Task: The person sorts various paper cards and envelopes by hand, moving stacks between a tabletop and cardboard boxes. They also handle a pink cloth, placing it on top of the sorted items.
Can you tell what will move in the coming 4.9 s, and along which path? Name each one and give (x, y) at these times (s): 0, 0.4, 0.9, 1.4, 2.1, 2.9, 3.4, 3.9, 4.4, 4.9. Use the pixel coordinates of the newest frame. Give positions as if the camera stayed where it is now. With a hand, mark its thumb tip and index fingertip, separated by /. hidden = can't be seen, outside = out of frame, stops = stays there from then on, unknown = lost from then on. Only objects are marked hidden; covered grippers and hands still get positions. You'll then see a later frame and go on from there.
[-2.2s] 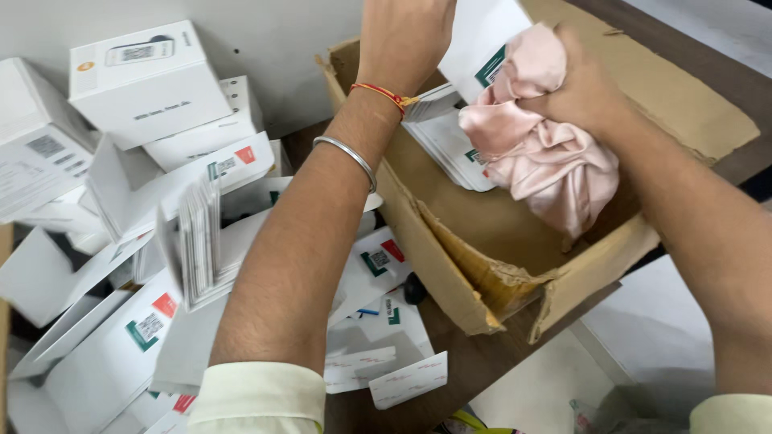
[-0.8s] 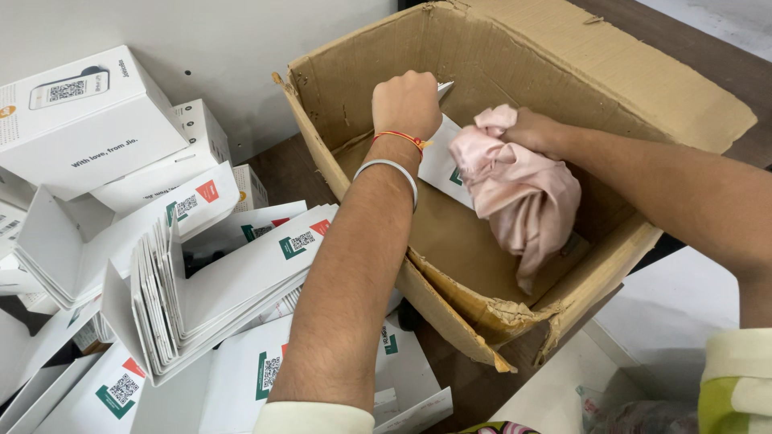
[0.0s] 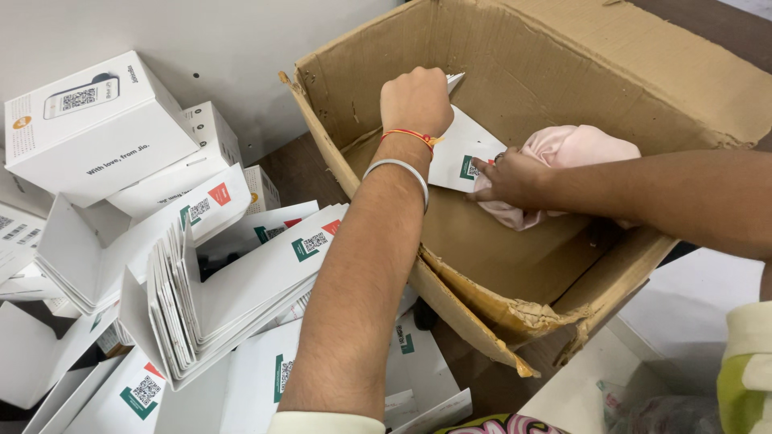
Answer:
pink satin cloth: (564, 169) (556, 210) (539, 225) (530, 249) (504, 180) (487, 152) (183, 190) (129, 258) (218, 189) (253, 186)
folded white QR card: (463, 152) (462, 151) (464, 146) (476, 147) (462, 129) (433, 150) (315, 242) stops
stack of folded white QR cards: (235, 386) (235, 386) (235, 386) (235, 386) (235, 386) (235, 386) (235, 386) (235, 386) (235, 386) (220, 419)
left hand: (430, 101)/(433, 99) (430, 100)/(433, 98) (429, 101)/(432, 100) (432, 101)/(435, 100) (438, 98)/(436, 97) (204, 131)/(193, 148) (243, 240)/(62, 144) (134, 228)/(154, 209) (225, 373)/(98, 255) outside/(291, 407)
right hand: (533, 207)/(469, 201) (509, 217)/(463, 190) (482, 224)/(443, 192) (466, 232)/(456, 183) (473, 139)/(462, 125) (448, 170)/(437, 155) (196, 173)/(132, 147) (183, 326)/outside (198, 183)/(194, 147) (259, 173)/(239, 139)

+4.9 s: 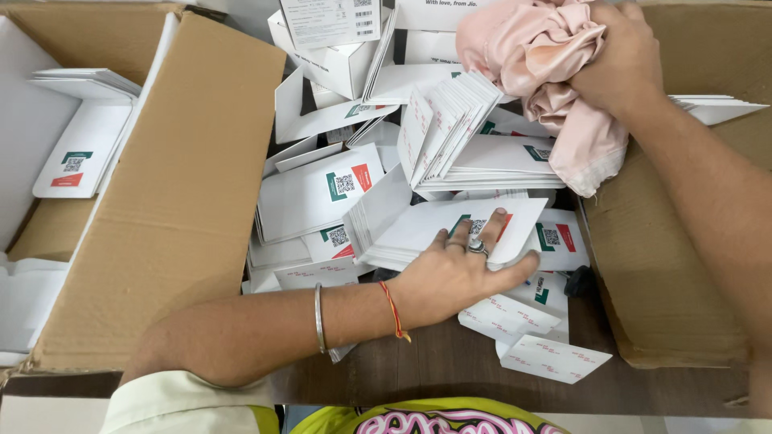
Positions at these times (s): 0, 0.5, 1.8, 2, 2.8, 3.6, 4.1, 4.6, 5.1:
pink satin cloth: (549, 78) (541, 70) (542, 80) (545, 79) (507, 38) (428, 68) (440, 50) (449, 91) (456, 163)
folded white QR card: (501, 153) (501, 153) (473, 183) (482, 169) (451, 96) (415, 140) (412, 139) (400, 137) (430, 61)
stack of folded white QR cards: (437, 231) (397, 191) (299, 121) stops
thick stack of folded white QR cards: (476, 154) (476, 154) (421, 239) (426, 241) (419, 238) stops
left hand: (482, 274)/(529, 251) (381, 210)/(396, 136) (489, 224)/(459, 129) (506, 208)/(465, 112) (425, 26)/(445, 37) (408, 60)/(410, 47) (393, 46)/(390, 25) (393, 47)/(386, 19) (397, 43)/(387, 13)
right hand: (565, 69)/(579, 28) (561, 67)/(575, 20) (548, 75)/(571, 39) (545, 72)/(574, 37) outside (417, 80)/(435, 23) (421, 34)/(440, 5) (430, 119)/(428, 82) (484, 203)/(463, 179)

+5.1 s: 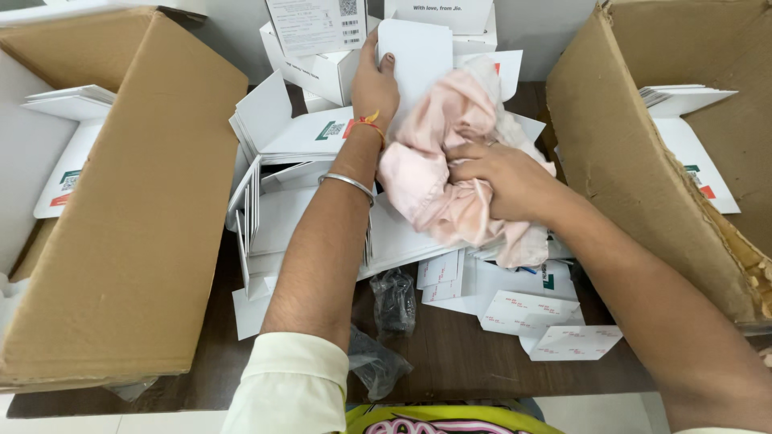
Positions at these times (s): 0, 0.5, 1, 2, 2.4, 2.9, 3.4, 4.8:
pink satin cloth: (446, 163) (505, 96) (452, 198) (478, 158) stops
folded white QR card: (416, 72) (417, 70) (447, 68) (481, 6) (736, 15) outside (738, 152) (701, 154)
left hand: (385, 55)/(374, 28) outside/(403, 12) outside/(415, 43) outside outside outside (714, 120)/(697, 115) (700, 129)/(674, 125)
right hand: (474, 201)/(453, 179) (500, 105)/(504, 81) (437, 194)/(433, 178) (519, 25)/outside outside outside outside/(708, 163) (687, 235)/(684, 168)

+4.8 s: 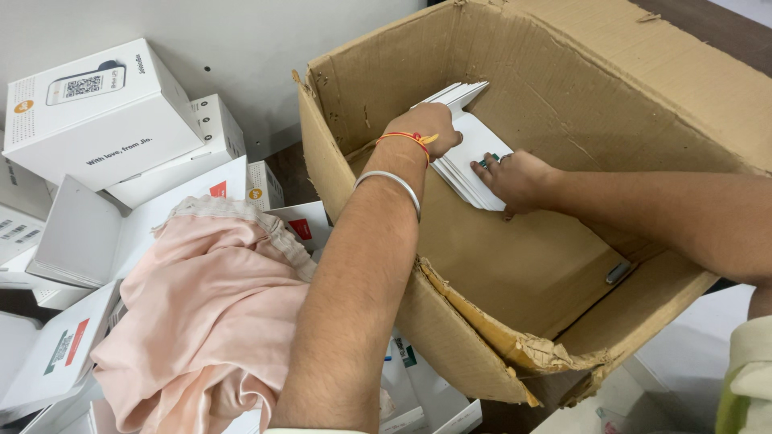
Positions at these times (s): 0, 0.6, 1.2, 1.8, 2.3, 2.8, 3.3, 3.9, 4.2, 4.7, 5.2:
pink satin cloth: (205, 319) (205, 319) (205, 319) (255, 321) (265, 310) (258, 329) (263, 325) (266, 269) (263, 291) (278, 272) (276, 249)
folded white QR card: (476, 151) (483, 163) (466, 191) stops
folded white QR card: (157, 211) (157, 211) (157, 211) (157, 211) (157, 211) (157, 211) (157, 211) (126, 241) (113, 254) (87, 295) (49, 205)
left hand: (456, 139)/(439, 139) (454, 111)/(447, 109) (235, 152)/(233, 153) (82, 303)/(50, 278) (75, 272)/(42, 230) (84, 271)/(51, 254) (102, 248)/(51, 234) (164, 247)/(118, 237) (145, 248)/(69, 209) (130, 285)/(35, 234) outside/(41, 189)
right hand: (508, 223)/(476, 162) (502, 199)/(498, 159) (369, 211)/(374, 172) (197, 406)/(159, 315) (186, 392)/(166, 308) (149, 394)/(166, 278) (208, 341)/(213, 302) (199, 225)/(206, 186) (171, 279)/(163, 250) (230, 223)/(241, 194) (274, 127)/(286, 94)

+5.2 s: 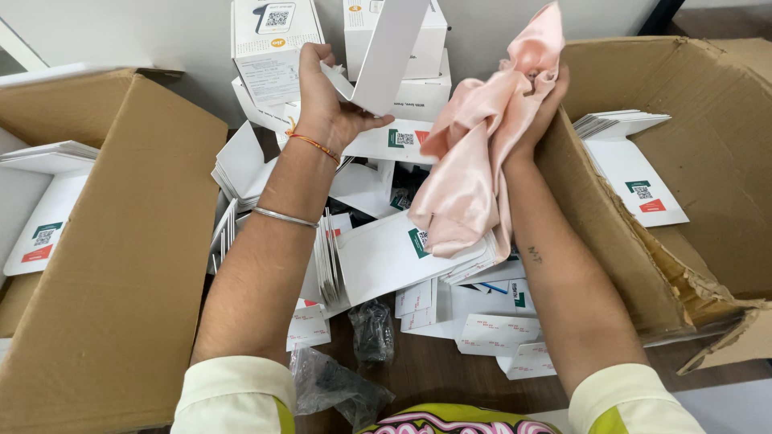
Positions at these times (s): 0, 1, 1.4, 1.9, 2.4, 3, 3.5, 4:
pink satin cloth: (482, 151) (455, 169) (445, 145) stops
folded white QR card: (384, 60) (419, 73) (475, 61) (743, 107) (711, 161) (690, 150) (682, 160) (462, 148)
left hand: (329, 48)/(360, 57) (358, 93)/outside (394, 80)/(387, 6) (651, 83)/(659, 13) (605, 162)/(591, 152) (603, 167)/(596, 155) (619, 114)/(626, 107) (476, 100)/(475, 76)
right hand: (526, 63)/(539, 46) (451, 109)/(444, 92) (524, 122)/(502, 35) (732, 179)/(743, 101) (655, 223)/(685, 205) (625, 191)/(666, 171) (631, 143)/(652, 124) (493, 126)/(506, 84)

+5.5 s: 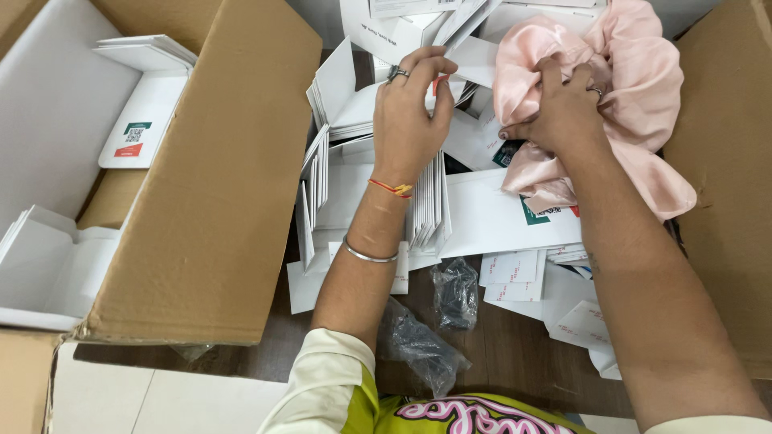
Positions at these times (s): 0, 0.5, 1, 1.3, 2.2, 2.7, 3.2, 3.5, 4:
pink satin cloth: (597, 108) (602, 107) (607, 108) (605, 104) (595, 121) (557, 141) (573, 126) (567, 109) (695, 98)
left hand: (443, 86)/(448, 72) (455, 93)/(462, 80) (474, 119)/(480, 98) (475, 122)/(481, 100) (520, 152)/(517, 57) (508, 147)/(518, 100) (525, 146)/(540, 84) (563, 121)/(555, 62) (645, 144)/(657, 109)
right hand: (505, 142)/(544, 64) (508, 144)/(545, 61) (546, 138)/(547, 60) (553, 119)/(549, 58) (528, 127)/(525, 96) (580, 185)/(584, 69) (636, 69)/(664, 47) (581, 147)/(636, 41) (675, 89)/outside

